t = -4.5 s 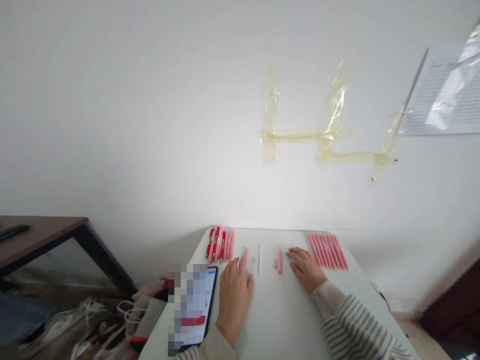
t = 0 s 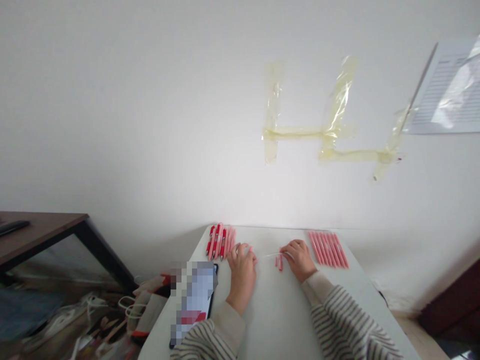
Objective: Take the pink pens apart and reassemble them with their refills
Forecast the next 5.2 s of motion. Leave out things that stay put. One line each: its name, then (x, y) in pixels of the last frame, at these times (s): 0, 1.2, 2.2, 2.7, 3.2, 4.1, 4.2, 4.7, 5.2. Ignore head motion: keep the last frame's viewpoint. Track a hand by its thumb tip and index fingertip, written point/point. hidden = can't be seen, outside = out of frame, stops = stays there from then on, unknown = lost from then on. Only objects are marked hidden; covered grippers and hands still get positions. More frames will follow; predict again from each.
pink pen front barrel: (251, 250) hidden hidden hidden (250, 253) (255, 253) (256, 253) (259, 253) (262, 256)
left hand: (252, 259)/(256, 258) (258, 260)/(261, 260) (257, 259)/(260, 257) (258, 259)/(260, 257) (249, 258)/(247, 252) (248, 257)/(249, 256) (249, 257)/(249, 256) (251, 258)/(251, 256) (253, 258)/(255, 257)

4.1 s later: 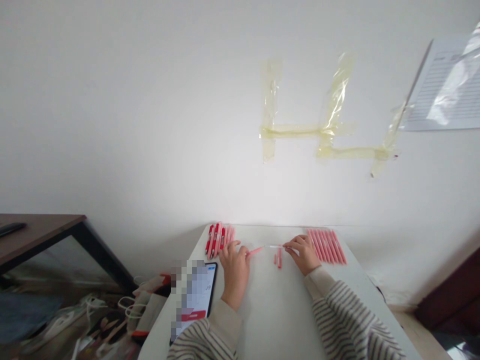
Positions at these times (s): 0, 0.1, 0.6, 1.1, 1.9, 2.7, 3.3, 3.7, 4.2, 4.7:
pink pen front barrel: (254, 251) (255, 251) (258, 251) (260, 254) (266, 256) (267, 257) (262, 253) stops
white pen refill: (277, 246) (277, 246) (274, 249) (272, 251) (273, 255) (274, 255) (272, 249) stops
left hand: (247, 255)/(248, 254) (248, 255)/(248, 254) (250, 255)/(250, 254) (252, 256)/(254, 254) (259, 259)/(260, 257) (261, 259)/(262, 258) (257, 254)/(258, 254) (258, 256)/(258, 255) (260, 259)/(259, 259) (261, 256)/(262, 257)
right hand: (286, 247)/(283, 247) (286, 248)/(283, 247) (285, 249)/(281, 248) (283, 250)/(279, 248) (278, 255)/(274, 254) (277, 255)/(273, 255) (283, 249)/(279, 243) stops

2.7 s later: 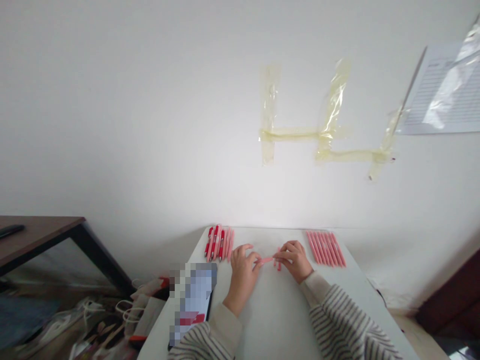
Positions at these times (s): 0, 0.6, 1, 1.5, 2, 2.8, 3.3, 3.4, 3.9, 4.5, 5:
pink pen front barrel: (266, 260) (261, 256) (262, 258) (262, 260) (262, 259) (249, 258) (249, 258) (249, 258) hidden hidden hidden
white pen refill: (273, 258) (271, 252) (272, 254) (272, 255) (272, 253) (251, 248) stops
left hand: (260, 262)/(261, 261) (256, 257)/(257, 257) (257, 259)/(257, 258) (259, 262)/(258, 262) (260, 259)/(261, 261) (247, 259)/(245, 260) (248, 259)/(245, 260) (248, 260)/(245, 258) (274, 263)/(273, 260) (266, 262)/(265, 262) (258, 261)/(257, 263)
right hand: (276, 258)/(272, 258) (282, 252)/(278, 246) (281, 252)/(278, 250) (281, 253)/(277, 250) (282, 251)/(277, 248) (286, 251)/(281, 245) (287, 252)/(281, 246) (286, 252)/(281, 247) (287, 251)/(281, 247) (280, 256)/(277, 252) (273, 263)/(273, 260)

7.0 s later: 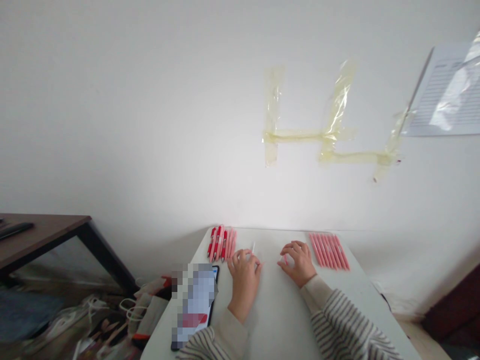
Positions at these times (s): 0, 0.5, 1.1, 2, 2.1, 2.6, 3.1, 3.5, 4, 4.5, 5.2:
left hand: (259, 265)/(259, 265) (260, 266)/(260, 266) (261, 266)/(260, 266) (263, 265)/(264, 265) (264, 266)/(264, 265) (266, 266)/(266, 267) (267, 268)/(266, 259) (265, 264)/(266, 264) stops
right hand: (281, 261)/(281, 255) (279, 264)/(281, 259) (280, 263)/(281, 262) (279, 259)/(276, 260) (278, 260)/(276, 260) (276, 263)/(274, 262) stops

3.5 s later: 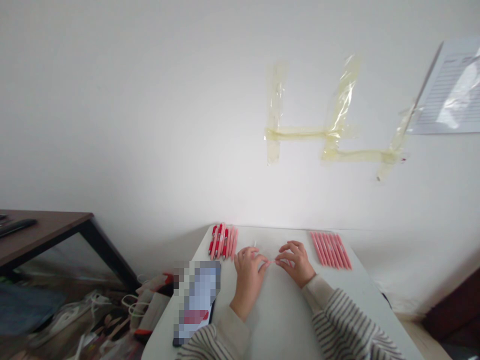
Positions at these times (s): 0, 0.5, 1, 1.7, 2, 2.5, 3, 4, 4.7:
right hand: (278, 261)/(276, 260) (277, 261)/(275, 260) (276, 261)/(275, 262) (276, 262)/(274, 261) (280, 257)/(275, 254) (298, 253)/(283, 252) (288, 257)/(283, 256) (283, 258)/(280, 255) (282, 259)/(278, 256)

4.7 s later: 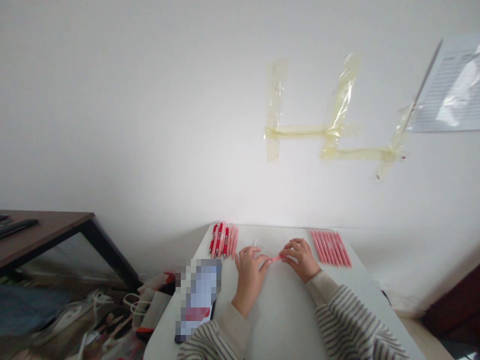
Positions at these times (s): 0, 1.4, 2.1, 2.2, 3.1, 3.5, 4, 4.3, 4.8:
white pen refill: (256, 242) (256, 242) (254, 245) (254, 245) (256, 245) (259, 246) (262, 248) stops
pink pen rear barrel with clip: (279, 258) (280, 254) (289, 241) (288, 241) (288, 245) stops
left hand: (269, 261)/(270, 261) (266, 261)/(267, 256) (254, 260)/(252, 253) (253, 260)/(252, 254) (252, 254)/(250, 255) (253, 254)/(252, 255) stops
right hand: (283, 257)/(279, 254) (283, 255)/(280, 252) (292, 244)/(289, 242) (292, 245)/(288, 240) (287, 248)/(285, 247) stops

